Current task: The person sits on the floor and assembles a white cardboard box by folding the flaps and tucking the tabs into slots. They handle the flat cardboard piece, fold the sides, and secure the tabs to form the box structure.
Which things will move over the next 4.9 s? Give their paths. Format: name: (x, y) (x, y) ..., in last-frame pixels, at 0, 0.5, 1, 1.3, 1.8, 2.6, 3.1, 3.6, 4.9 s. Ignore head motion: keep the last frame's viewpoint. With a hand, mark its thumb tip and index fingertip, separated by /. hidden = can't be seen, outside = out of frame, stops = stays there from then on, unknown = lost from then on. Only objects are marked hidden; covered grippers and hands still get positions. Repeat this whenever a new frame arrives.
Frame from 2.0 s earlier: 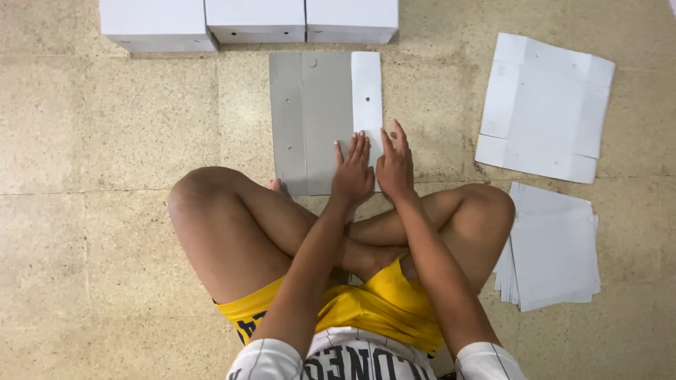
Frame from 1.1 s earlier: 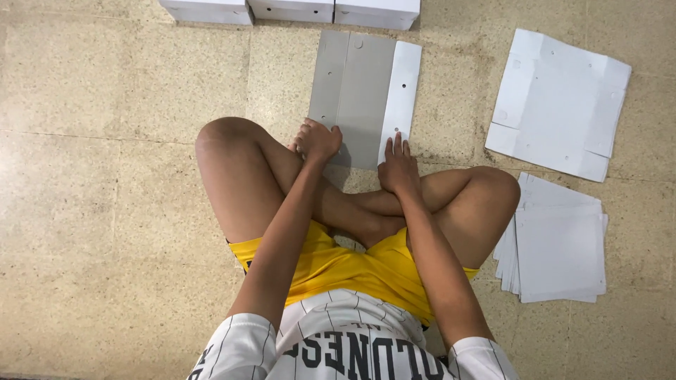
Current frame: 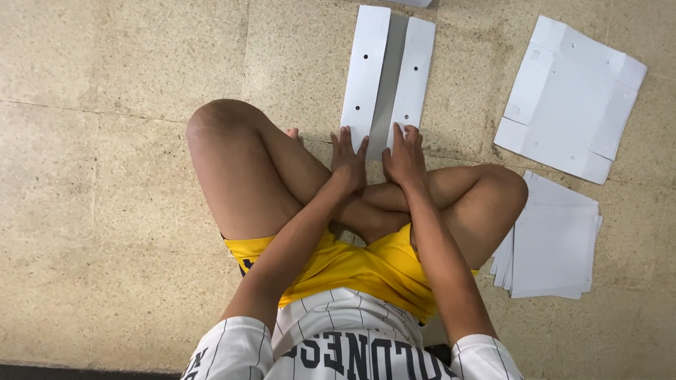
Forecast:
left hand: (363, 175)/(366, 137) (365, 160)/(359, 141) (375, 169)/(371, 136) (379, 171)/(373, 137) (380, 185)/(372, 135) (376, 177)/(372, 139) (377, 170)/(372, 136) (380, 171)/(373, 136) (378, 151)/(373, 131)
right hand: (388, 150)/(398, 125) (345, 114)/(344, 113) (351, 65)/(346, 68) (353, 38)/(350, 45) (352, 34)/(349, 36) (404, 162)/(408, 144) (399, 156)/(407, 142) (390, 154)/(404, 147) (396, 150)/(410, 130)

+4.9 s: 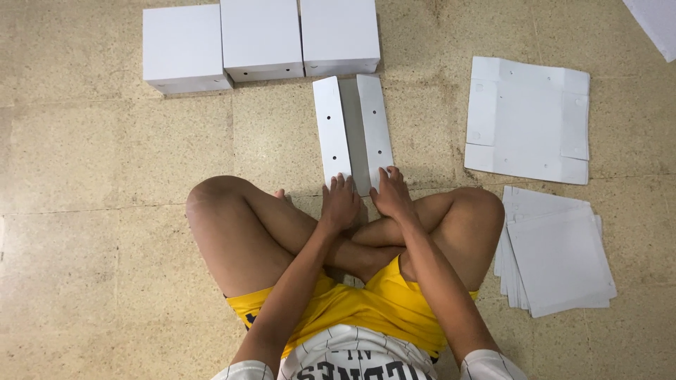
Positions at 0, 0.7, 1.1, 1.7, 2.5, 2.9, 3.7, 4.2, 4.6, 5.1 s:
left hand: (355, 194)/(349, 177) (360, 206)/(346, 184) (362, 200)/(348, 180) (352, 165)/(345, 155) (335, 138)/(331, 116) (338, 141)/(331, 117) (341, 141)/(338, 118) (342, 141)/(339, 118) unknown
right hand: (371, 189)/(381, 170) (376, 196)/(380, 177) (379, 190)/(378, 174) (369, 179)/(378, 163) (360, 120)/(361, 98) (356, 118)/(363, 88) (357, 120)/(363, 96) stops

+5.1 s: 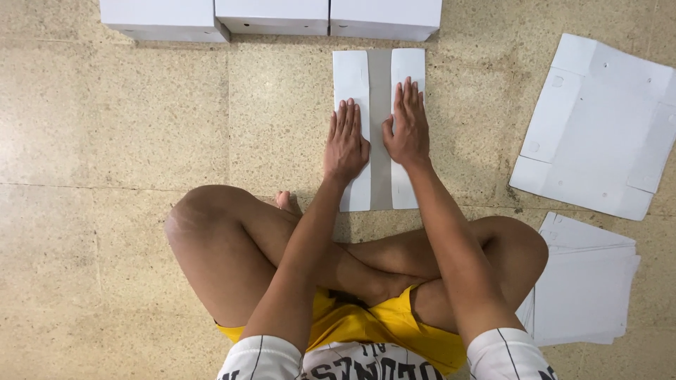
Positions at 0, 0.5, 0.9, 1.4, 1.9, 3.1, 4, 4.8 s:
white and grey cardboard box blank: (380, 129) (380, 128) (380, 128) (380, 128) (383, 144) (381, 160) (379, 136) (377, 132)
left hand: (362, 136)/(358, 105) (362, 137)/(360, 106) (360, 137)/(359, 101) (361, 136)/(359, 102) (345, 155)/(343, 125) (346, 205)/(334, 172) (313, 187)/(316, 170) (311, 144)/(312, 139)
right hand: (390, 116)/(398, 83) (390, 114)/(403, 79) (389, 113)/(397, 84) (389, 114)/(398, 84) (424, 169)/(422, 149) (417, 233)/(427, 199) (425, 227)/(433, 194) (425, 216)/(432, 178)

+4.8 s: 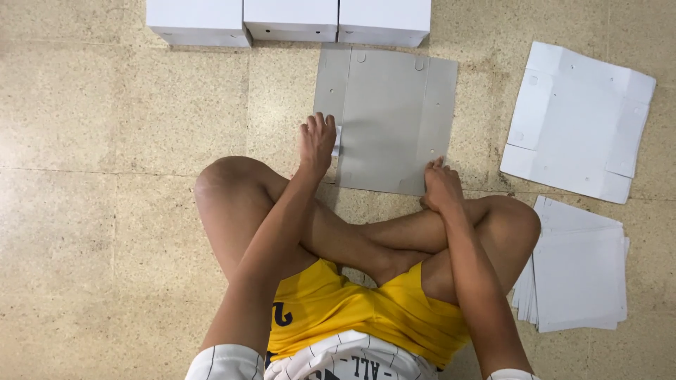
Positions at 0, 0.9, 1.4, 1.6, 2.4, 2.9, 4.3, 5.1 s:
left hand: (324, 132)/(325, 127) (331, 163)/(332, 140) (331, 159)/(333, 140) (332, 157)/(333, 145) (352, 201)/(336, 145) (350, 206)/(334, 147) (343, 169)/(359, 144) (365, 187)/(364, 154)
right hand: (428, 197)/(432, 164) (429, 195)/(429, 163) (424, 173)/(437, 158) (427, 168)/(458, 142) (390, 190)/(422, 166) (381, 211)/(412, 157) (404, 178)/(402, 148) (401, 186)/(392, 156)

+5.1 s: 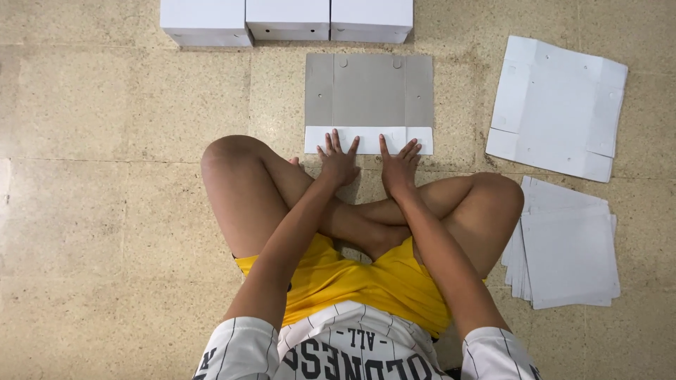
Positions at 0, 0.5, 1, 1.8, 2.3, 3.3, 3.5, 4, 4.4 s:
left hand: (358, 168)/(357, 138) (358, 168)/(359, 139) (352, 170)/(364, 147) (347, 158)/(346, 143) (353, 152)/(347, 145) (305, 102)/(322, 56) (313, 110)/(326, 52) (311, 103)/(327, 53) (308, 110)/(320, 79)
right hand: (392, 164)/(382, 136) (389, 166)/(385, 138) (378, 158)/(371, 144) (383, 152)/(412, 137) (391, 148)/(407, 140) (409, 125)/(405, 58) (409, 126)/(400, 60) (406, 122)/(407, 56) (414, 123)/(418, 114)

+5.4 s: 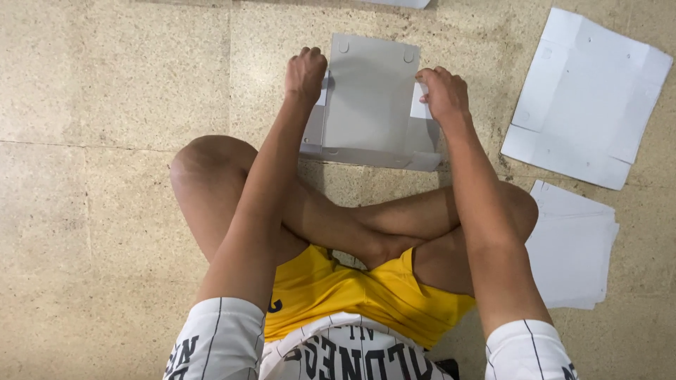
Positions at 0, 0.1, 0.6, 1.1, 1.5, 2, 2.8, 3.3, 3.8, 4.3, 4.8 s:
white and grey cardboard box blank: (370, 104) (370, 105) (373, 107) (370, 108) (369, 116) (367, 123) (369, 122) (367, 121) (364, 118) (370, 124) (364, 128)
left hand: (303, 76)/(314, 72) (311, 80)/(325, 53) (325, 59)/(360, 24) (323, 54)/(360, 24) (326, 79)/(352, 49) (323, 118)/(343, 83) (346, 111)/(363, 87) (336, 99)/(349, 78) (348, 104)/(345, 69) (339, 101)/(334, 63) (358, 166)/(373, 152)
right hand: (427, 92)/(419, 77) (431, 96)/(425, 73) (427, 97)/(401, 34) (423, 99)/(403, 33) (426, 87)/(400, 42) (411, 121)/(387, 87) (393, 133)/(376, 84) (391, 130)/(376, 82) (391, 129)/(374, 80) (414, 110)/(446, 67) (423, 175)/(431, 153)

